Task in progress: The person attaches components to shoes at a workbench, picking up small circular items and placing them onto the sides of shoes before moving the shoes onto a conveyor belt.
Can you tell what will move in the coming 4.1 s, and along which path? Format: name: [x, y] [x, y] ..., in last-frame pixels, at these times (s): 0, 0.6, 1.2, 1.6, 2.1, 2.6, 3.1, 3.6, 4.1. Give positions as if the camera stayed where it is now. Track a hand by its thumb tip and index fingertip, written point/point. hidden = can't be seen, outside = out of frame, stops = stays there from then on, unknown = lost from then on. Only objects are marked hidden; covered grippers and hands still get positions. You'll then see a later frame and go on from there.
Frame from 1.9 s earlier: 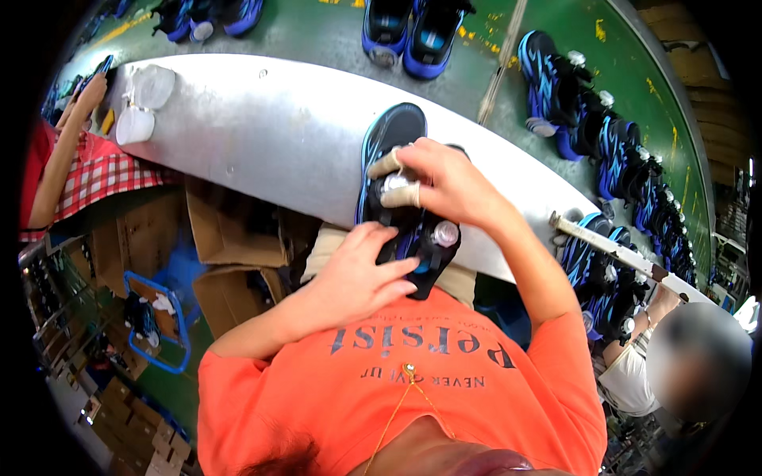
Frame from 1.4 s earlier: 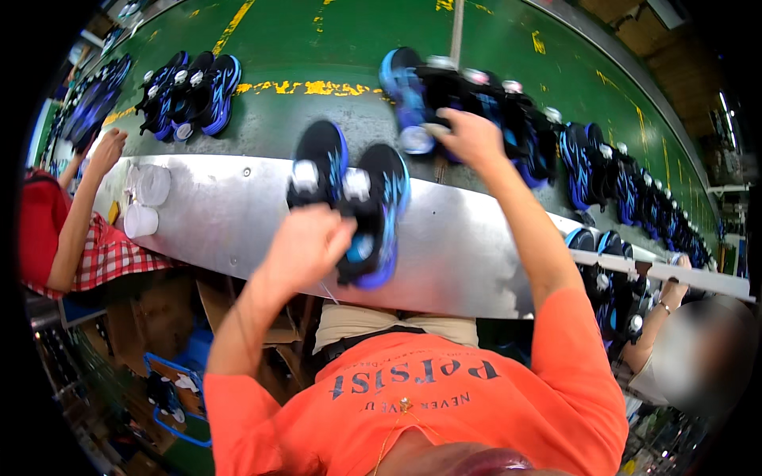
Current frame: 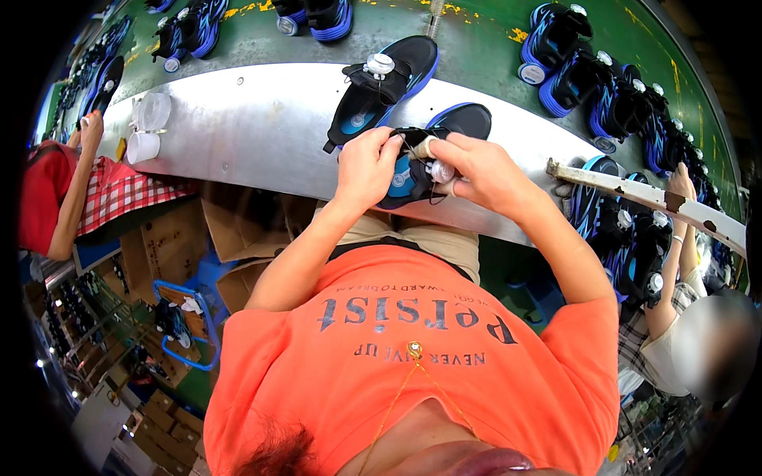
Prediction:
black and blue sneaker with dial: [381, 89] [381, 89] [381, 89] [378, 86] [387, 111] [393, 115] [405, 116] [412, 139] [418, 143]
black and blue sneaker with dial: [431, 157] [431, 157] [430, 153] [433, 164] [433, 164] [433, 164] [433, 164] [453, 166] [465, 167]
left hand: [398, 139]/[392, 142] [414, 175]/[406, 181] [419, 175]/[428, 182] [350, 115]/[348, 101] [358, 102]/[356, 102] [385, 130]/[392, 139] [399, 132]/[407, 140] [416, 177]/[405, 187] [433, 168]/[436, 148]
right hand: [446, 186]/[428, 152] [442, 173]/[426, 136] [428, 169]/[415, 128] [438, 113]/[419, 62] [410, 131]/[382, 101] [405, 132]/[372, 106] [399, 128]/[373, 91] [465, 172]/[447, 149] [470, 190]/[469, 156]

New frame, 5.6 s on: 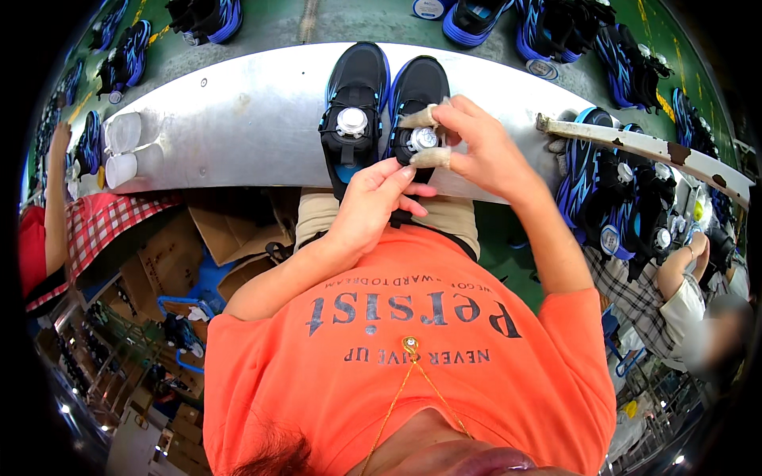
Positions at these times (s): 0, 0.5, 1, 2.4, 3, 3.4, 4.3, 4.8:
black and blue sneaker with dial: [354, 117] [354, 117] [354, 117] [356, 133] [353, 137] [356, 138] [344, 125] [344, 120]
black and blue sneaker with dial: [417, 133] [416, 131] [417, 131] [399, 139] stops
left hand: [411, 166]/[429, 166] [410, 161]/[427, 165] [409, 160]/[426, 164] [364, 145]/[372, 107] [357, 162]/[373, 126] [359, 162]/[370, 134] [337, 148]/[361, 150] [337, 146]/[361, 149]
right hand: [425, 157]/[413, 125] [419, 154]/[410, 123] [418, 162]/[413, 131] [329, 81]/[325, 57] [331, 82]/[329, 58] [339, 82]/[330, 56] [373, 151]/[340, 130] [373, 141]/[349, 114]

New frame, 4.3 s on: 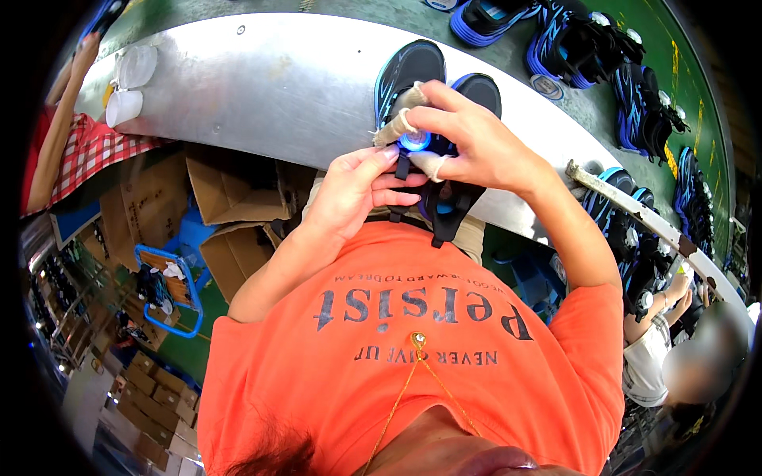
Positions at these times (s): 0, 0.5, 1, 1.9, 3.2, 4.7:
black and blue sneaker with dial: [405, 125] [407, 120] [411, 119] [368, 86] outside outside
black and blue sneaker with dial: [458, 164] [458, 164] [458, 164] [417, 129] outside outside
black and blue sneaker with dial: hidden hidden hidden outside outside [405, 86]
black and blue sneaker with dial: [491, 18] [491, 18] [491, 18] [491, 18] [457, 162] [452, 167]
left hand: [389, 146]/[409, 152] [391, 144]/[410, 152] [404, 203]/[410, 179] [378, 149]/[365, 146] [407, 161]/[412, 145] [370, 82]/[370, 65]
right hand: [429, 162]/[402, 130] [433, 152]/[416, 117] [520, 131]/[516, 94] [466, 109]/[467, 83] [473, 178]/[462, 128] [439, 103]/[428, 41]

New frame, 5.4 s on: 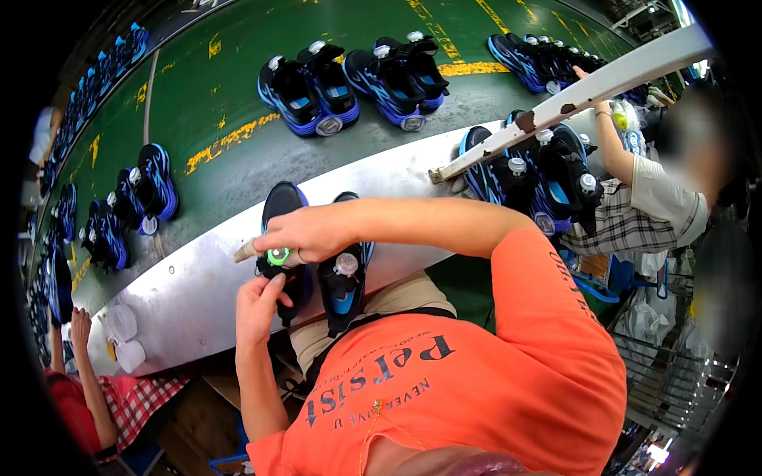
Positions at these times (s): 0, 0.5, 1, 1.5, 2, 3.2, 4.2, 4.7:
black and blue sneaker with dial: [286, 250] [299, 248] [303, 247] [309, 247] [314, 244] [280, 241] stops
black and blue sneaker with dial: [345, 264] [345, 264] [354, 264] [353, 268] [360, 258] [335, 248] stops
left hand: [284, 275]/[293, 281] [292, 274]/[301, 278] [296, 255]/[290, 241] [317, 258]/[312, 244] [325, 258]/[328, 231] [337, 279]/[350, 269] stops
right hand: [289, 266]/[261, 259] [284, 267]/[255, 256] [358, 287]/[330, 275] [357, 300]/[338, 277] [366, 287]/[355, 268] [338, 265]/[317, 251] [335, 270]/[321, 254] [337, 268]/[322, 246]

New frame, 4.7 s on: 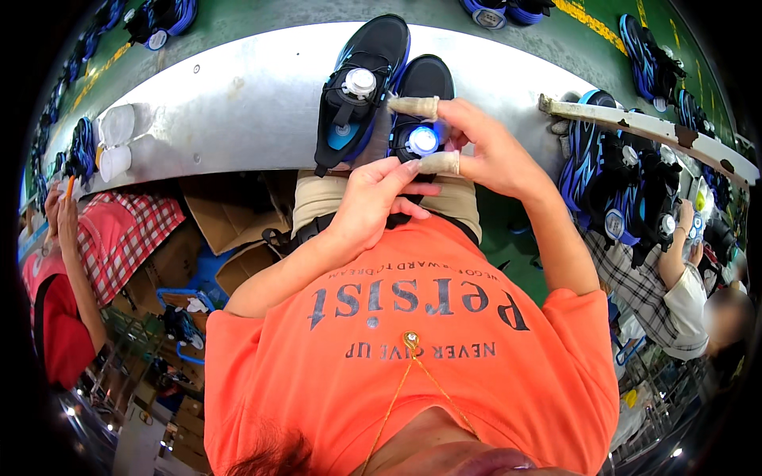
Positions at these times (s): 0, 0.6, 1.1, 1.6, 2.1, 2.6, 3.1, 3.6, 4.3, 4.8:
black and blue sneaker with dial: [361, 93] [356, 106] [353, 104] [350, 110] [352, 93] [362, 83] outside outside stops
black and blue sneaker with dial: [419, 131] [411, 145] [411, 145] [411, 145] [421, 129] [428, 120] outside outside stops
black and blue sneaker with dial: outside outside outside outside outside outside [359, 56] [345, 59] stops
black and blue sneaker with dial: outside outside outside outside outside outside [410, 49] [402, 85] [425, 109] [413, 103]
left hand: [412, 163]/[427, 166] [371, 109]/[379, 81] [365, 109]/[373, 71] [348, 124]/[362, 94] [394, 195]/[402, 155] [395, 157]/[382, 155] outside [375, 110]/[369, 90] [384, 132]/[389, 142] [388, 133]/[396, 141]
right hand: [421, 159]/[413, 123] [348, 46]/[344, 21] [339, 42]/[337, 27] [334, 52]/[330, 32] outside outside [374, 146]/[375, 117] [431, 108]/[378, 64] [406, 129]/[379, 93] [389, 116]/[359, 72]

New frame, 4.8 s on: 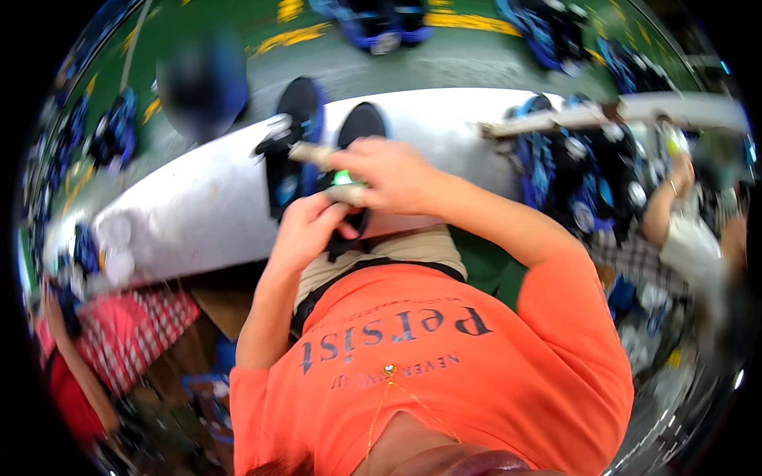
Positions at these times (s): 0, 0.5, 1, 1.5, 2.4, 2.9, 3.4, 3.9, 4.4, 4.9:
black and blue sneaker with dial: [293, 145] [290, 160] [303, 158] [308, 163] [323, 183] stops
black and blue sneaker with dial: [354, 176] [335, 201] [335, 201] [335, 201] [369, 201] [382, 207] [387, 197] [388, 198] [389, 208] [390, 206]
left hand: [346, 203]/[356, 208] [274, 175]/[269, 167] [307, 180]/[308, 192] [317, 186]/[326, 192] [338, 191]/[339, 167] [384, 244]/[381, 238] [394, 228]/[409, 224] [396, 230]/[408, 225] [394, 235]/[408, 229] [396, 228]/[409, 226]
right hand: [342, 190]/[306, 158] [309, 144]/[269, 120] [325, 163]/[282, 145] [299, 169]/[270, 148] [391, 203]/[383, 188] [396, 225]/[378, 197] [399, 220]/[383, 194] [402, 218]/[381, 195] [399, 227]/[376, 206] [391, 224]/[382, 201]

